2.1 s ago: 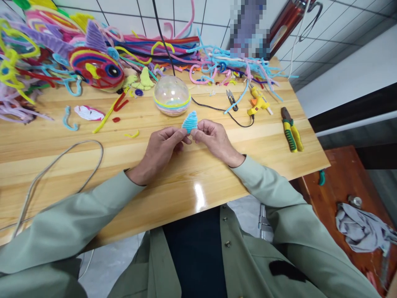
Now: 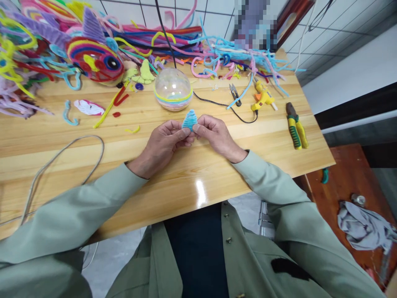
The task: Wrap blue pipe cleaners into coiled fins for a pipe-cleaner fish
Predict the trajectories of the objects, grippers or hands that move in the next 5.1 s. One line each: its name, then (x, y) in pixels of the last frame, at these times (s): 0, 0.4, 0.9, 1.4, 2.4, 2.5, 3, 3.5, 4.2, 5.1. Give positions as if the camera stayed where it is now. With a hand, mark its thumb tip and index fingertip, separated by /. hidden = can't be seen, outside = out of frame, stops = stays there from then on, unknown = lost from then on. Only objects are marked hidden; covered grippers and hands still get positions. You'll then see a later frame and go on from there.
light blue coiled pipe-cleaner fin: (190, 121) (190, 120) (190, 120) (193, 117) (192, 119) (192, 119) (190, 117) (191, 117) (192, 119) (148, 112)
left hand: (193, 129)/(186, 132) (193, 128)/(184, 131) (194, 130)/(188, 131) (197, 128)/(187, 126) (194, 126)/(185, 134) (195, 127)/(186, 134) (191, 125)/(184, 133) (188, 132)/(181, 130) (186, 130)/(183, 133) (146, 124)/(143, 123)
right hand: (191, 124)/(196, 133) (192, 123)/(195, 132) (190, 123)/(195, 134) (193, 120)/(200, 131) (190, 124)/(195, 135) (190, 123)/(195, 135) (194, 120)/(199, 130) (192, 120)/(200, 131) (190, 125)/(202, 133) (188, 133)/(190, 133)

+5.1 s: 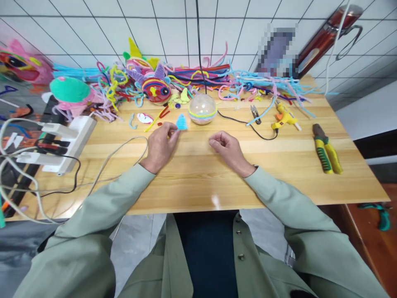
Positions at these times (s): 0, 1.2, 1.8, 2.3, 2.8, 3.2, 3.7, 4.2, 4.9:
light blue coiled pipe-cleaner fin: (181, 123) (178, 130) hidden hidden (171, 128) (173, 132) (176, 136) (174, 135) (170, 132)
left hand: (178, 132)/(177, 131) (188, 144)/(183, 127) (188, 143)/(183, 128) (189, 142)/(181, 122) (173, 129)/(170, 131) (176, 136)/(171, 120) (190, 151)/(179, 131) (189, 151)/(182, 131) (176, 135)/(162, 118)
right hand: (209, 142)/(211, 143) (202, 147)/(202, 150) (200, 148)/(200, 151) (202, 150)/(202, 153) stops

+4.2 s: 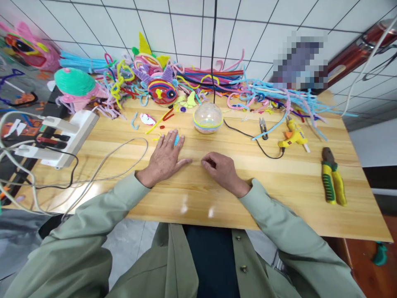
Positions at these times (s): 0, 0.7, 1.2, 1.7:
left hand: (190, 158)/(185, 136) (179, 140)/(167, 120) (179, 145)/(175, 127) (183, 150)/(182, 128)

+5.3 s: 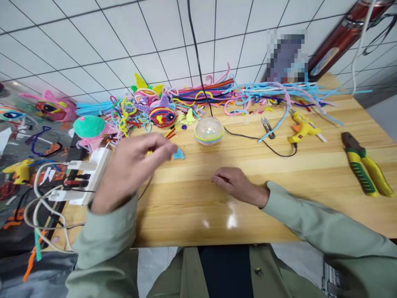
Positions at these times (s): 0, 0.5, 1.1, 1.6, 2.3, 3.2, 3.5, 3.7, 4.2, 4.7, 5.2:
short bent red pipe cleaner: (171, 133) (171, 131) (188, 147) (210, 167) (217, 169) (226, 167) (226, 166) (229, 163) (228, 158) stops
right hand: (212, 177)/(214, 184) (212, 178)/(214, 184) (215, 173)/(215, 173) (223, 161)/(226, 168) (217, 169)/(217, 165) (227, 171)/(229, 171) (228, 171)/(229, 170) (229, 170)/(231, 170) (231, 165)/(233, 165) (230, 162)/(227, 156) (233, 163)/(227, 156)

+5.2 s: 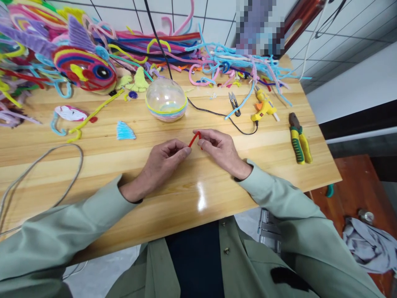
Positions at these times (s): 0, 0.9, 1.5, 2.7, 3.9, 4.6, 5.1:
short bent red pipe cleaner: (195, 137) (187, 147) (194, 136) (194, 138) (199, 140) stops
left hand: (191, 149)/(186, 155) (196, 146)/(183, 152) (196, 150)/(186, 154) (192, 152)/(186, 155) (189, 158)/(178, 169) (191, 159)/(176, 171) (192, 161)/(176, 172)
right hand: (197, 141)/(191, 134) (191, 149)/(183, 143) (194, 143)/(190, 133) (197, 144)/(191, 131) (234, 118)/(236, 118) unknown

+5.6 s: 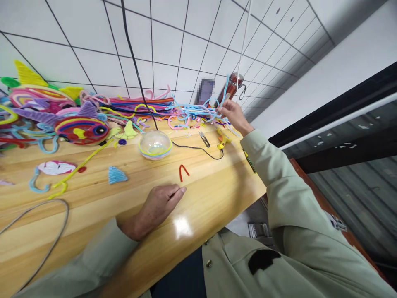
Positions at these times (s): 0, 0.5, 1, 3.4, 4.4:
long light blue pipe cleaner: (223, 100) (222, 118) (217, 144) (297, 111) (202, 183)
left hand: (184, 189)/(171, 202) (183, 188)/(171, 201) (184, 190)/(170, 201) (209, 114)/(203, 106) (180, 186)/(178, 183)
right hand: (215, 108)/(218, 111) (217, 120)/(219, 121) (207, 133)/(210, 134) (317, 88)/(317, 82) (202, 178)/(201, 178)

